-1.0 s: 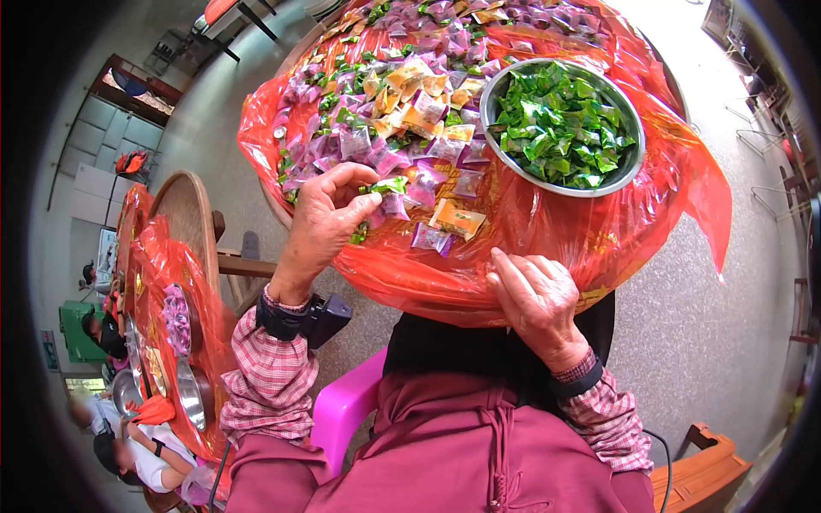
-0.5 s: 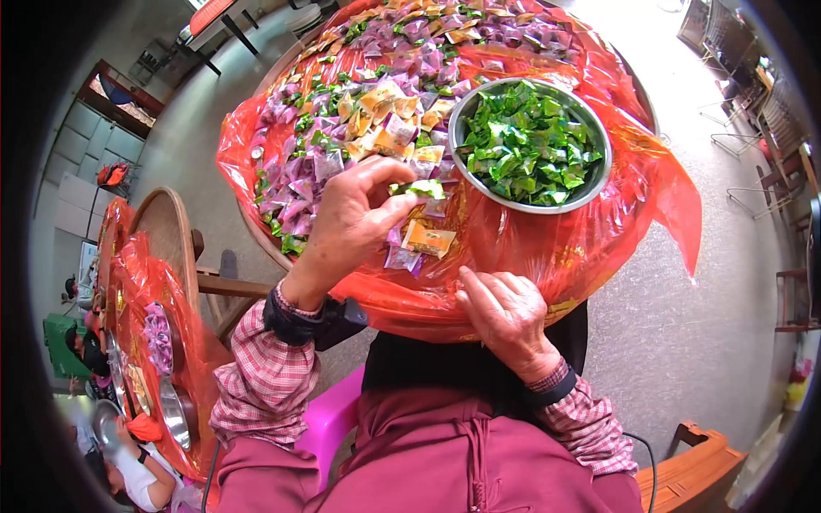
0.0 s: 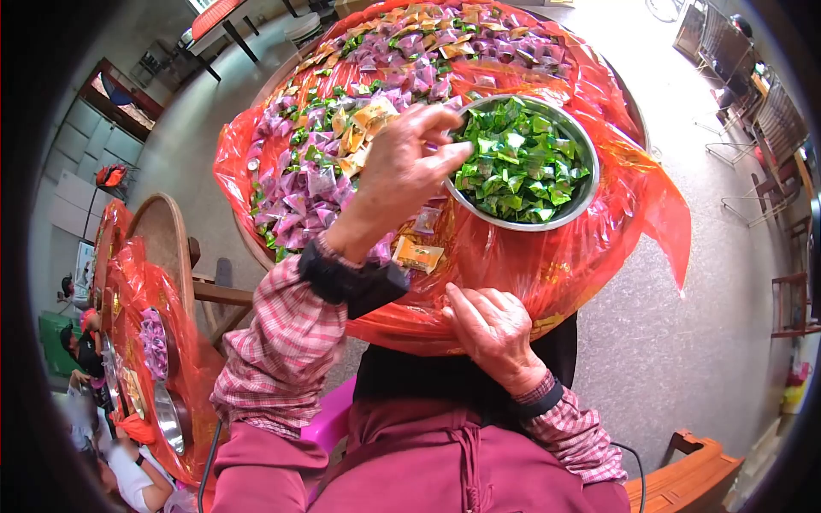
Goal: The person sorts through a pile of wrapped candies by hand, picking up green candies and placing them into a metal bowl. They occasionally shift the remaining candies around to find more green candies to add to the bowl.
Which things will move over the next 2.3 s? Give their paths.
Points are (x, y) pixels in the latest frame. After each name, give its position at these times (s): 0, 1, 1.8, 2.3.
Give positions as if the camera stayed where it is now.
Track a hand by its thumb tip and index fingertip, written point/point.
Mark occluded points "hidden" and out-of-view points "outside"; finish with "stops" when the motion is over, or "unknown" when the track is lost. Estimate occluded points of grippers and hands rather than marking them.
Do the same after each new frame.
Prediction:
left hand: (463, 144)/(457, 126) (337, 262)/(330, 253) (339, 228)/(338, 221) (341, 251)/(336, 232)

